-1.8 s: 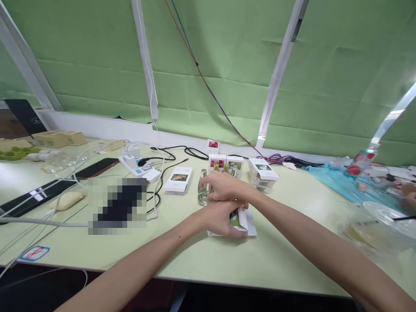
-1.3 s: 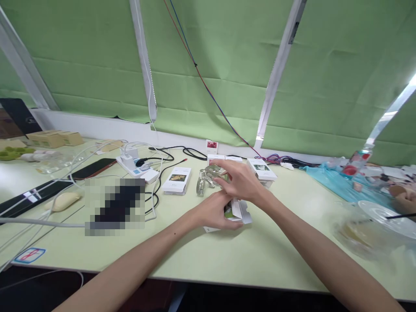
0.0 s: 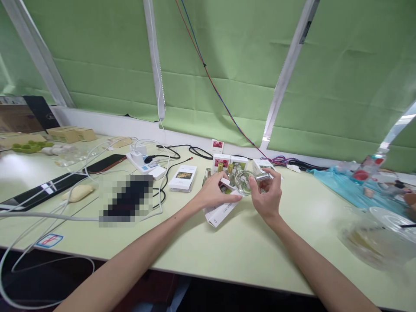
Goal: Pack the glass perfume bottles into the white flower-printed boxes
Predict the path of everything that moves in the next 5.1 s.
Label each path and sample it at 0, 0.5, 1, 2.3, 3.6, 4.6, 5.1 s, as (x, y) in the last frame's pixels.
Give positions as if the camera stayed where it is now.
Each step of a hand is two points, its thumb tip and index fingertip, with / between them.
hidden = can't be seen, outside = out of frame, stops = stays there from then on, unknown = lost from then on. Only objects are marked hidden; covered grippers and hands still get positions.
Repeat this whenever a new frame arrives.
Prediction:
round clear glass perfume bottle with silver cap: (248, 181) (248, 182) (248, 185) (246, 189) (242, 191) stops
white flower-printed perfume box: (221, 206) (225, 205) stops
left hand: (240, 198)/(228, 185) (243, 205)/(233, 187) (243, 204)/(236, 185) (245, 207)/(238, 187) stops
right hand: (251, 178)/(262, 171) (251, 178)/(262, 171) (251, 178)/(260, 173) (246, 181)/(254, 177) (255, 175)/(248, 184) (254, 176)/(250, 190) (253, 176)/(251, 189)

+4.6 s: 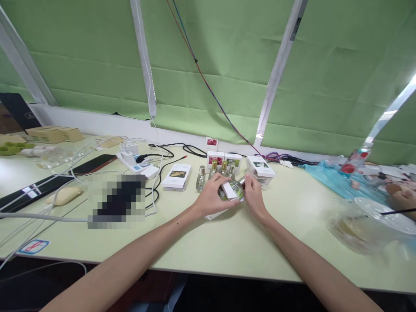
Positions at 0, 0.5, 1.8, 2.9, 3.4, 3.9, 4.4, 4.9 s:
right hand: (247, 173)/(244, 186) (246, 173)/(244, 186) (249, 180)/(242, 186) (248, 180)/(241, 188) (243, 176)/(239, 186) (240, 175)/(238, 187) (238, 178)/(235, 189) (235, 177)/(233, 189)

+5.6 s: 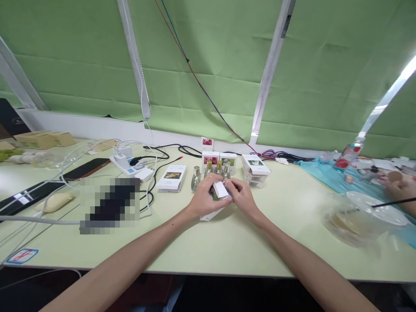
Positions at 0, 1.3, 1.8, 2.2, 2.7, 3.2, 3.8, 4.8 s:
white flower-printed perfume box: (216, 201) (216, 202) (216, 201) (216, 201) (217, 202) (218, 200) (220, 198) (225, 195)
right hand: (225, 181)/(225, 190) (226, 179)/(225, 187) (224, 182)/(224, 190) (223, 182)/(224, 191) (222, 183)/(222, 190) (228, 180)/(231, 176) (229, 181)/(231, 173) (237, 172)/(237, 172)

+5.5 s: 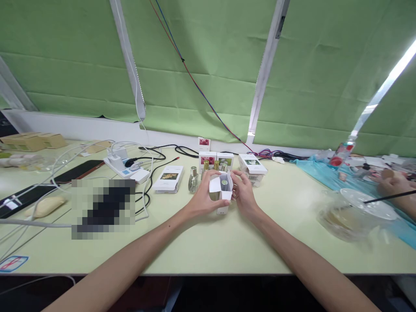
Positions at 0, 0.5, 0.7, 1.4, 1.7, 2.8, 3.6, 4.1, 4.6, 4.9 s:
left hand: (231, 201)/(222, 175) (231, 202)/(221, 174) (232, 202)/(221, 174) (232, 201)/(221, 175) (232, 202)/(222, 175) (226, 188)/(222, 178) (226, 187)/(221, 184) (226, 186)/(221, 183) stops
right hand: (230, 173)/(232, 174) (226, 176)/(230, 175) (225, 177)/(230, 174) (224, 178)/(230, 174) stops

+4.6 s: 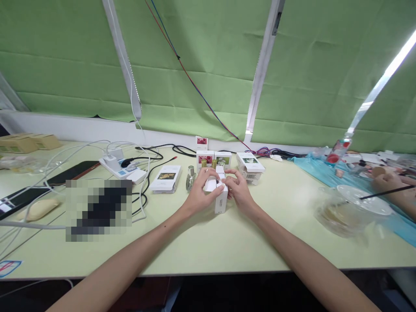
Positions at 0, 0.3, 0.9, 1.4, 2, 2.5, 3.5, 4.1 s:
left hand: (222, 185)/(220, 181) (220, 184)/(218, 181) (222, 184)/(220, 176) (220, 183)/(219, 173) (220, 184)/(215, 161) (220, 185)/(217, 164) (217, 184)/(225, 173) (216, 183)/(226, 173)

